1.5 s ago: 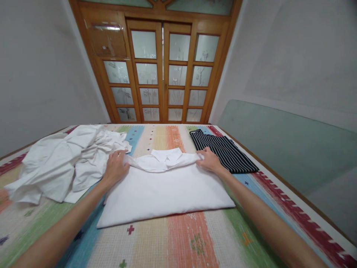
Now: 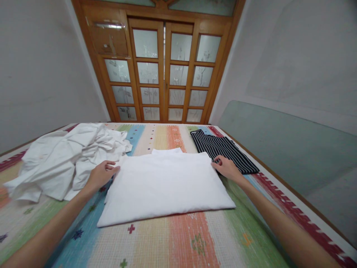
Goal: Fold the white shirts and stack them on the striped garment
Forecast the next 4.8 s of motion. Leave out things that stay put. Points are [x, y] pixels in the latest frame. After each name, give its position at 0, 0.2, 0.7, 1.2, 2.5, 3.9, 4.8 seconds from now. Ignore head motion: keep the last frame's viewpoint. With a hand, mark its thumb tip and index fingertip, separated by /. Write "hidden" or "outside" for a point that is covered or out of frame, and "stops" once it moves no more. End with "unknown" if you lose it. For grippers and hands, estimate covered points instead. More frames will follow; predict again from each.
left hand: [119, 167]/[115, 166] [121, 171]/[117, 171] [122, 172]/[117, 170] [135, 175]/[135, 169] [160, 179]/[159, 168] [123, 160]/[122, 155] [126, 161]/[124, 163]
right hand: [213, 163]/[214, 163] [214, 168]/[219, 173] [212, 179]/[218, 183] [211, 176]/[212, 175] [185, 170]/[187, 161] [209, 157]/[208, 152] [211, 156]/[210, 154]

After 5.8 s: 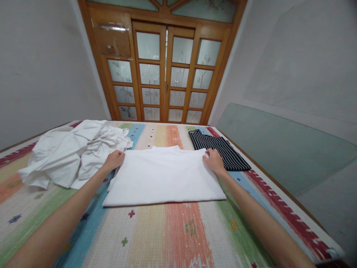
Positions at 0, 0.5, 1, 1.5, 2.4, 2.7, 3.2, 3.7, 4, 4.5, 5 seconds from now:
left hand: [123, 154]/[123, 157] [142, 159]/[141, 156] [165, 186]/[165, 172] [132, 158]/[127, 152] [125, 155]/[123, 152] [123, 155]/[121, 152] [121, 162]/[115, 157] [122, 166]/[112, 164] [128, 168]/[119, 159] [127, 167]/[118, 152] [127, 164]/[117, 154]
right hand: [206, 156]/[206, 154] [184, 162]/[184, 157] [168, 166]/[166, 159] [176, 165]/[174, 159] [171, 170]/[170, 163] [171, 173]/[170, 165] [195, 169]/[195, 161] [204, 165]/[208, 158] [201, 163]/[205, 158] [197, 158]/[204, 148] [196, 155]/[202, 145]

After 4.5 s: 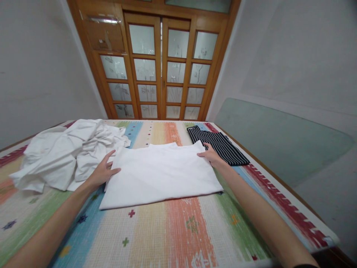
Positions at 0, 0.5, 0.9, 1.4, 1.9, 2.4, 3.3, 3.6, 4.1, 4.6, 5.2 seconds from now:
white collared shirt: [161, 173] [158, 175] [158, 176] [162, 179] [162, 178] [162, 178] [161, 179] [161, 177] [166, 180] [172, 180] [168, 177]
left hand: [126, 167]/[115, 151] [125, 164]/[115, 154] [126, 159]/[116, 152] [125, 160]/[119, 151] [165, 183]/[167, 171] [172, 209]/[173, 182] [171, 206]/[172, 183] [171, 205]/[172, 183] [167, 208]/[172, 188] [157, 183]/[161, 175] [148, 165]/[140, 151]
right hand: [196, 155]/[203, 144] [195, 152]/[200, 142] [191, 152]/[190, 151] [202, 160]/[201, 149] [166, 153]/[167, 145] [157, 154]/[162, 146] [161, 154]/[164, 149] [165, 158]/[167, 153] [175, 156]/[171, 144] [187, 157]/[184, 146] [184, 164]/[181, 156]

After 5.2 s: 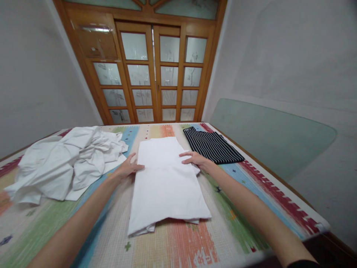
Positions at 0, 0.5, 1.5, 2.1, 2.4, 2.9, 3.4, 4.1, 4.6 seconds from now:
white collared shirt: [166, 179] [165, 179] [163, 168] [163, 181] [164, 185] [163, 185] [165, 180] [165, 176] [165, 176]
left hand: [146, 168]/[137, 155] [149, 169]/[147, 163] [138, 149]/[135, 150] [131, 136]/[132, 142] [148, 159]/[139, 166] [146, 163]/[145, 160] [157, 218]/[163, 183] [149, 200]/[158, 193] [151, 198]/[160, 192]
right hand: [182, 165]/[179, 157] [182, 165]/[179, 157] [185, 145]/[186, 144] [197, 135]/[195, 136] [182, 160]/[186, 159] [176, 162]/[175, 156] [170, 217]/[162, 189] [180, 195]/[174, 194] [168, 213]/[164, 194]

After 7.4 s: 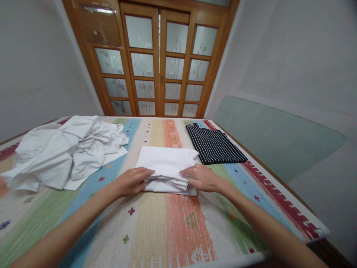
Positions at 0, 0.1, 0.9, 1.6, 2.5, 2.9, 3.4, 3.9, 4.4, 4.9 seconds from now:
white collared shirt: [167, 167] [167, 166] [165, 168] [165, 170] [161, 178] [164, 179] [163, 179] [167, 177] stops
left hand: [144, 182]/[155, 175] [148, 178]/[157, 172] [147, 186]/[158, 180] [148, 194]/[158, 186] [179, 193]/[182, 186] [160, 184]/[162, 166] [157, 179]/[155, 162] [172, 199]/[164, 172] [173, 203]/[168, 174] unknown

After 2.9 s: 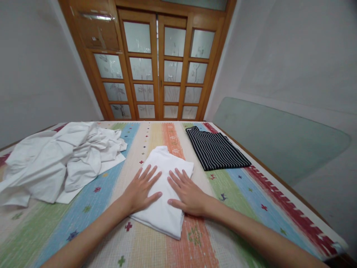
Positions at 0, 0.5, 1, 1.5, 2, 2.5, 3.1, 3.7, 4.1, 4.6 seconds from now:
left hand: [159, 194]/[162, 174] [157, 188]/[154, 170] [172, 211]/[164, 181] [173, 215]/[168, 183] unknown
right hand: [169, 205]/[167, 180] [174, 220]/[166, 194] [167, 178]/[166, 172] [148, 158]/[154, 150] [158, 150]/[158, 145] [155, 151]/[157, 145] [156, 147]/[155, 148] [159, 150]/[155, 150] [147, 156]/[146, 151] [148, 160]/[148, 152]

